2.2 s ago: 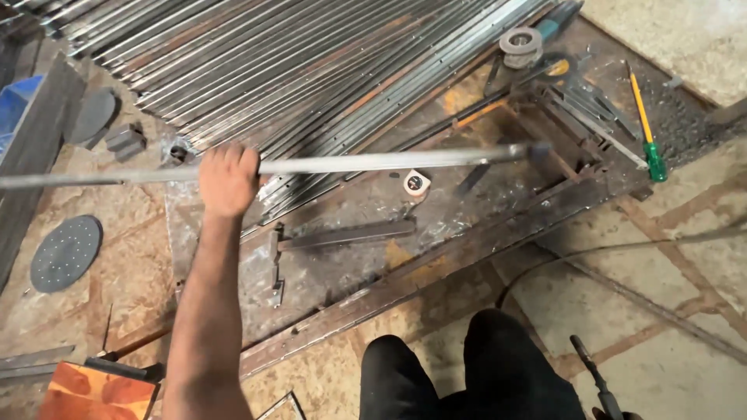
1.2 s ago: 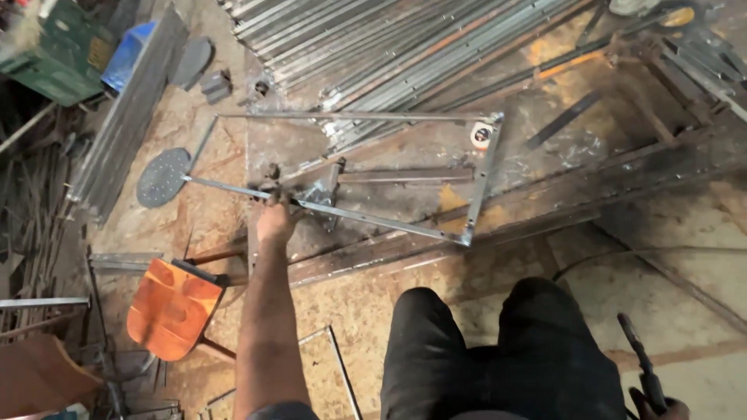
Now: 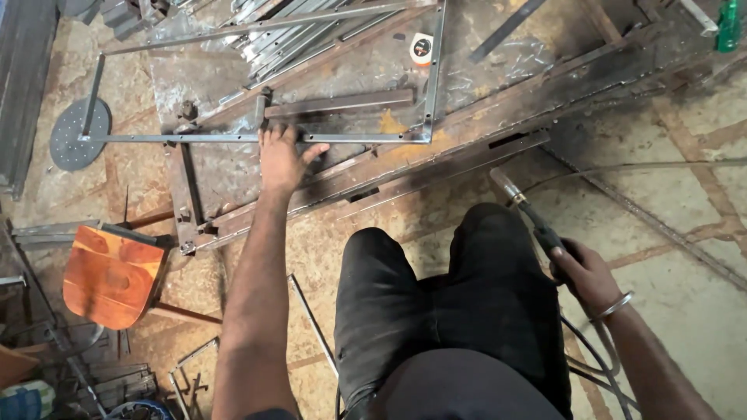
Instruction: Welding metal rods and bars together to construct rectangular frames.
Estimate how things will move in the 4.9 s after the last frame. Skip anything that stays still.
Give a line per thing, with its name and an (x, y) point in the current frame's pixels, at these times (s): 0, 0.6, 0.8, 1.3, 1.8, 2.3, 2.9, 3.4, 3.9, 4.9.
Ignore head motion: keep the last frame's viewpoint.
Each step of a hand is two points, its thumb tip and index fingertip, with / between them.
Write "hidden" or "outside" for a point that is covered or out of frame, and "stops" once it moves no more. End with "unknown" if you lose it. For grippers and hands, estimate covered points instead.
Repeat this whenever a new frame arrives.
MIG welding torch: (540, 229) (524, 206) (503, 214) (475, 225) (471, 223) stops
left hand: (327, 148)/(295, 128) (341, 152)/(310, 137) (411, 193)/(382, 180) (459, 209)/(407, 175) (459, 207)/(415, 192) (459, 206)/(417, 195) (457, 202)/(411, 191) (456, 200)/(409, 189) (457, 203)/(417, 193) (458, 200)/(411, 183)
right hand: (554, 248)/(547, 247) (544, 235)/(536, 222) (523, 240)/(523, 220) (488, 250)/(506, 218) (485, 247)/(503, 216) stops

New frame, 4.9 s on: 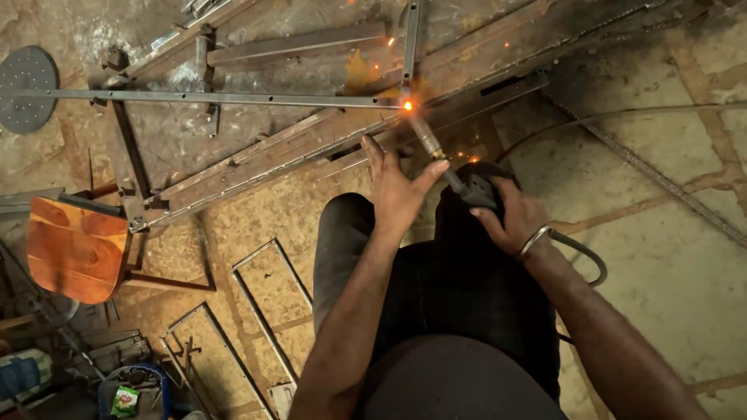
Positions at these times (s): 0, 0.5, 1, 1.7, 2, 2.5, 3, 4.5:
rectangular metal frame: (208, 36) (208, 36) (208, 36) (208, 36) (208, 36) (208, 36) (208, 36) (231, 61)
MIG welding torch: (459, 187) (456, 185) (454, 186) (452, 187) (451, 187) (453, 187) (454, 185) (448, 149)
left hand: (445, 167)/(394, 148) (443, 166)/(395, 146) (442, 165)/(404, 155) (439, 166)/(400, 153) (441, 169)/(390, 153) (441, 166)/(402, 162) (444, 165)/(402, 154) (359, 127)/(331, 113)
right hand: (475, 210)/(494, 177) (474, 208)/(493, 176) (473, 210)/(490, 177) (471, 210)/(489, 178) (471, 212)/(490, 179) (471, 210)/(488, 178) (473, 210)/(494, 176) (471, 178)/(490, 150)

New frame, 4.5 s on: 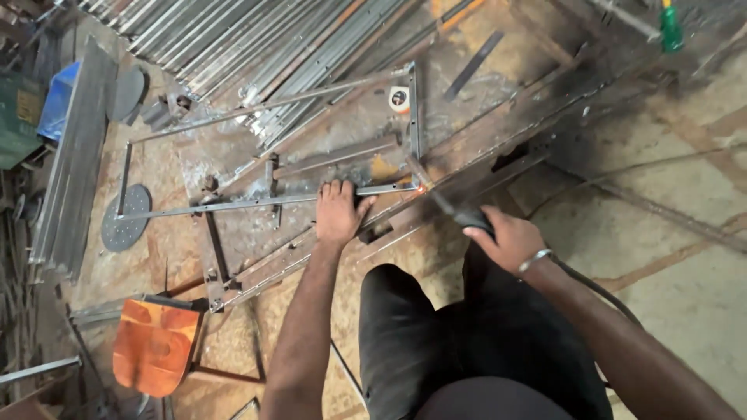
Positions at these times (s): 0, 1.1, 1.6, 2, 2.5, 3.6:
rectangular metal frame: (271, 155) (200, 134) (271, 149) (259, 153) (257, 146) (257, 146)
MIG welding torch: (449, 208) (529, 217) (540, 227) (539, 232) (535, 222) (452, 257)
left hand: (373, 197)/(349, 187) (234, 79)/(224, 69) (352, 89)/(344, 85) (355, 91)/(339, 83) (261, 98)/(306, 69) (433, 239)/(390, 218)
right hand: (473, 230)/(487, 205) (542, 243)/(553, 234) (550, 253)/(561, 250) (550, 256)/(561, 251) (546, 248)/(557, 237) (472, 276)/(483, 240)

